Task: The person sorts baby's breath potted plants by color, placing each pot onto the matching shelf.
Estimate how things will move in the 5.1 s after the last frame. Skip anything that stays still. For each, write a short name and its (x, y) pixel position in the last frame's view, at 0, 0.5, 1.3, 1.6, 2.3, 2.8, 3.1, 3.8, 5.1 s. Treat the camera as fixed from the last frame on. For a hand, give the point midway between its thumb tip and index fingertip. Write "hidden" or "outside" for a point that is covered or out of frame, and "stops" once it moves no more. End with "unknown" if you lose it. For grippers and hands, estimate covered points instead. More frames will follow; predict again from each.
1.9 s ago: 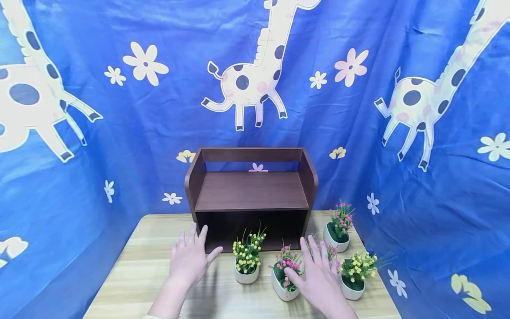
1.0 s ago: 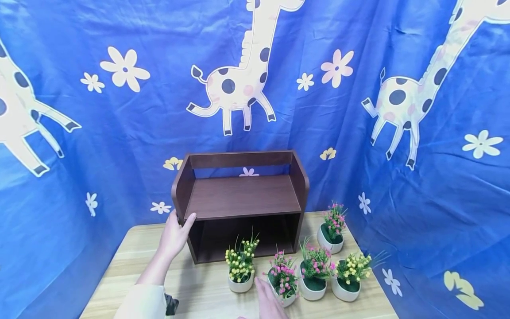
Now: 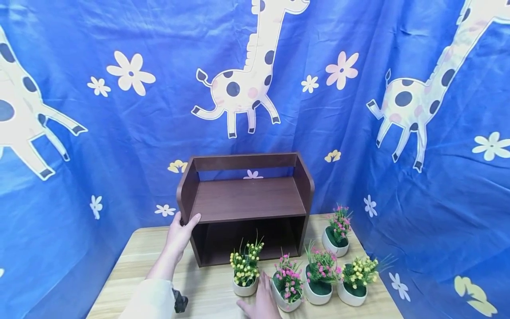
yellow flower plant in white pot: (245, 274) (245, 272) (245, 274) (243, 271) (235, 265) (231, 252) (232, 237) (233, 204) (226, 192)
right hand: (235, 288) (229, 280) (229, 279) (227, 278) (221, 270) (216, 255) (218, 241) (219, 212) (216, 201)

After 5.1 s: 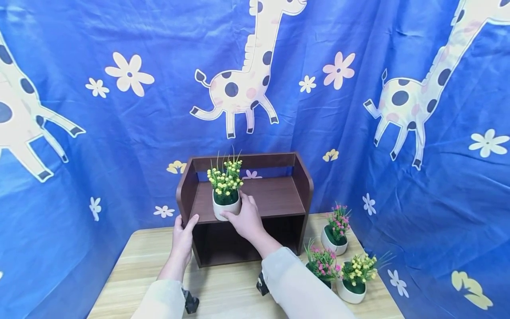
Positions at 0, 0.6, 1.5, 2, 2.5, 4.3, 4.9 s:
right hand: (216, 201) (213, 198) (216, 200) (222, 206) (217, 235) (280, 312) (281, 298)

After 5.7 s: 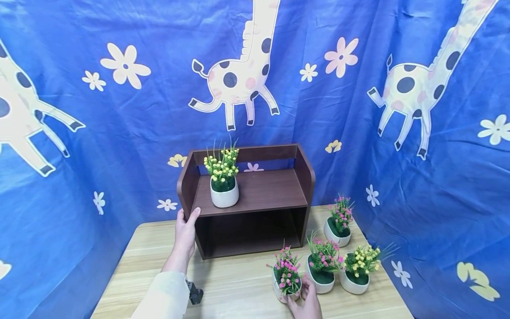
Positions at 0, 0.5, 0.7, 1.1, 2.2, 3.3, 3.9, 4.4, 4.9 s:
pink flower plant in white pot: (287, 277) (287, 278) (287, 278) (287, 277) (256, 260) (244, 242) (239, 239) (234, 238) (231, 237)
right hand: (281, 290) (280, 289) (280, 289) (279, 288) (248, 269) (236, 249) (231, 247) (226, 247) (225, 245)

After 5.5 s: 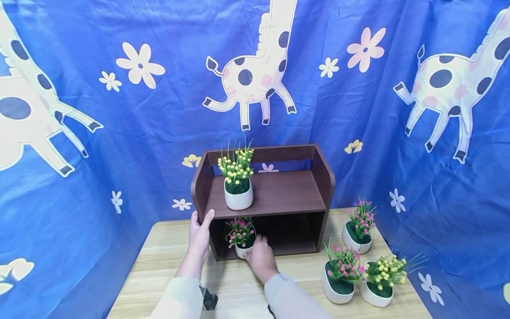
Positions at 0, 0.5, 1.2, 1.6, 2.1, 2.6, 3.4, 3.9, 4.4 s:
right hand: (237, 246) (236, 248) (237, 252) (243, 261) (256, 277) (270, 292) (308, 308) (332, 301) (335, 290)

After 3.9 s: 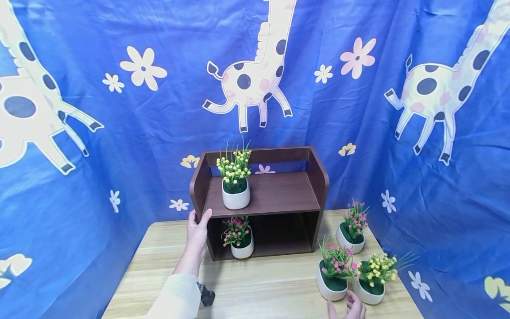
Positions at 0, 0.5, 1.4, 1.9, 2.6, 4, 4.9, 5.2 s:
pink flower plant in white pot: (335, 275) (335, 275) (335, 275) (334, 275) (330, 273) (283, 249) (273, 241) (272, 240)
right hand: (326, 298) (329, 288) (325, 288) (324, 289) (317, 285) (271, 260) (262, 251) (263, 249)

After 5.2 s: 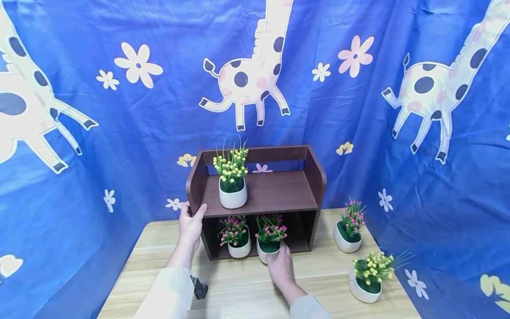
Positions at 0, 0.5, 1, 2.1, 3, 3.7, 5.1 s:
right hand: (261, 249) (258, 245) (257, 241) (260, 247) (272, 271) (287, 289) unknown

